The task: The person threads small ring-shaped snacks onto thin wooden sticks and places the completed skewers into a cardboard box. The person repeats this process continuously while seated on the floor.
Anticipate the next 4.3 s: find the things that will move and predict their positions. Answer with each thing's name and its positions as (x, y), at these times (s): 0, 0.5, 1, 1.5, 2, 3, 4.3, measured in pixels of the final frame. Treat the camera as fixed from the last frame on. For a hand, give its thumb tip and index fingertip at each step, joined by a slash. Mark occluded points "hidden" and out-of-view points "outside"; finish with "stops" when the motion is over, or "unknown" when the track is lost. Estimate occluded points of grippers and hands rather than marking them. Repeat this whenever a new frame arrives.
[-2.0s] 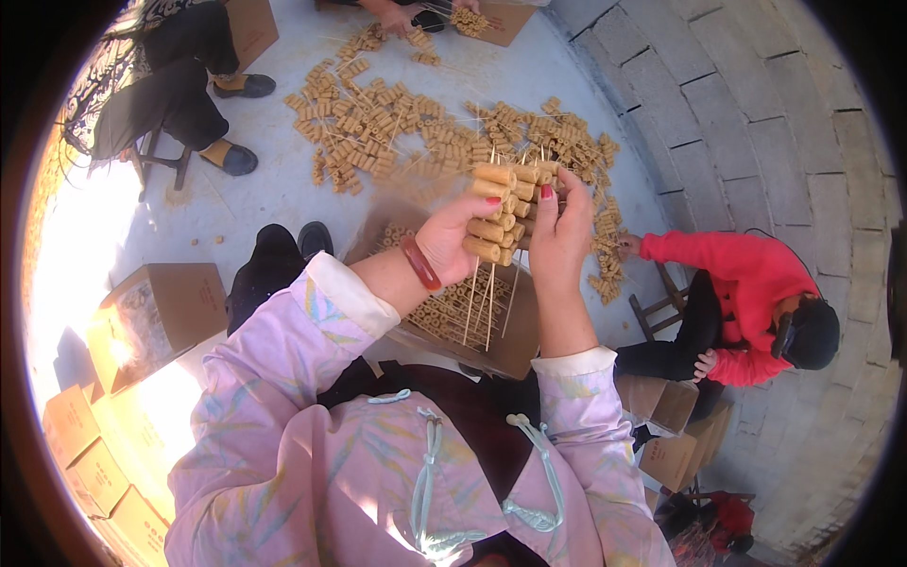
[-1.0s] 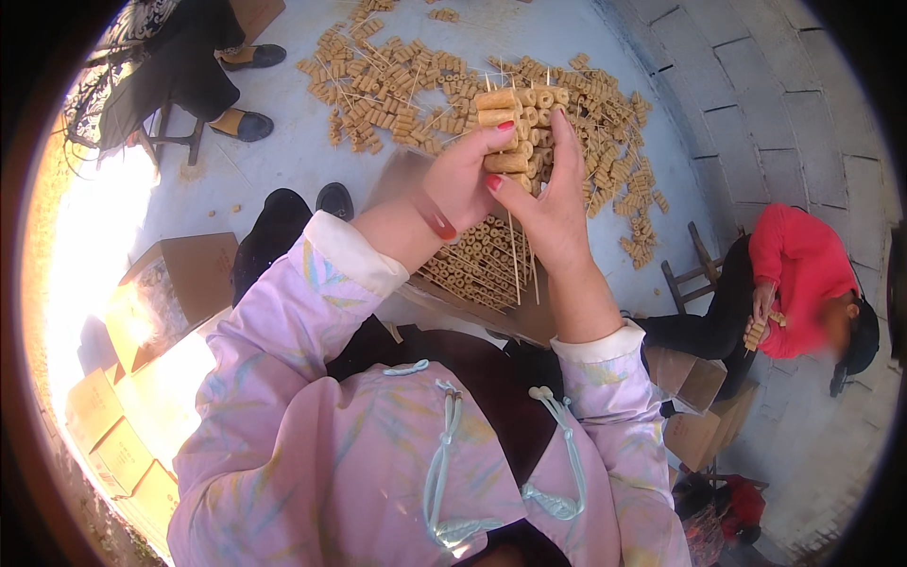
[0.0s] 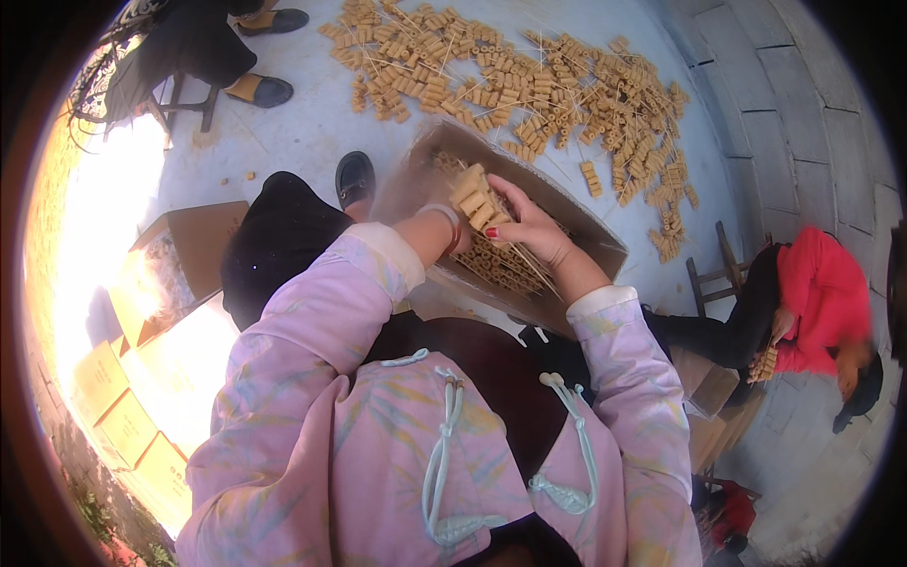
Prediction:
bundle of ring-snack skewers: (480, 203) (458, 190) (460, 193) (451, 190) (445, 183) (446, 176) (454, 178)
left hand: (461, 239)/(467, 219) (450, 251)/(454, 232) (445, 263)/(452, 237) (444, 262)/(453, 222) (447, 260)/(452, 223) (429, 230)/(433, 212) (430, 237)/(434, 217)
right hand: (490, 228)/(488, 177) (463, 219)/(464, 164) (464, 223)/(466, 174) (462, 213)/(461, 176) (460, 210)/(456, 185) (461, 202)/(458, 185) (467, 206)/(465, 200)

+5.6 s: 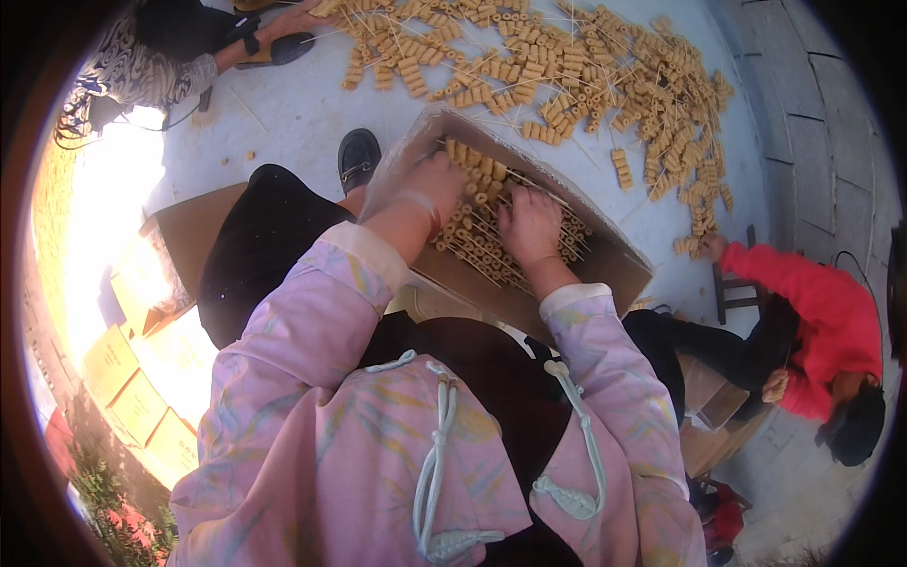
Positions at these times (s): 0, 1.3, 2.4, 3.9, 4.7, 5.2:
bundle of ring-snack skewers: (479, 170) (475, 170) (474, 171) (486, 183) (460, 168) (460, 168)
left hand: (441, 193)/(453, 176) (458, 183)/(465, 177) (454, 185)/(460, 178) (454, 183)/(462, 178) (433, 228)/(451, 205) (431, 228)/(438, 213)
right hand: (502, 209)/(511, 189) (477, 206)/(481, 201) (477, 205)/(484, 197) (533, 278)/(527, 274) (472, 200)/(481, 185) (466, 209)/(469, 198)

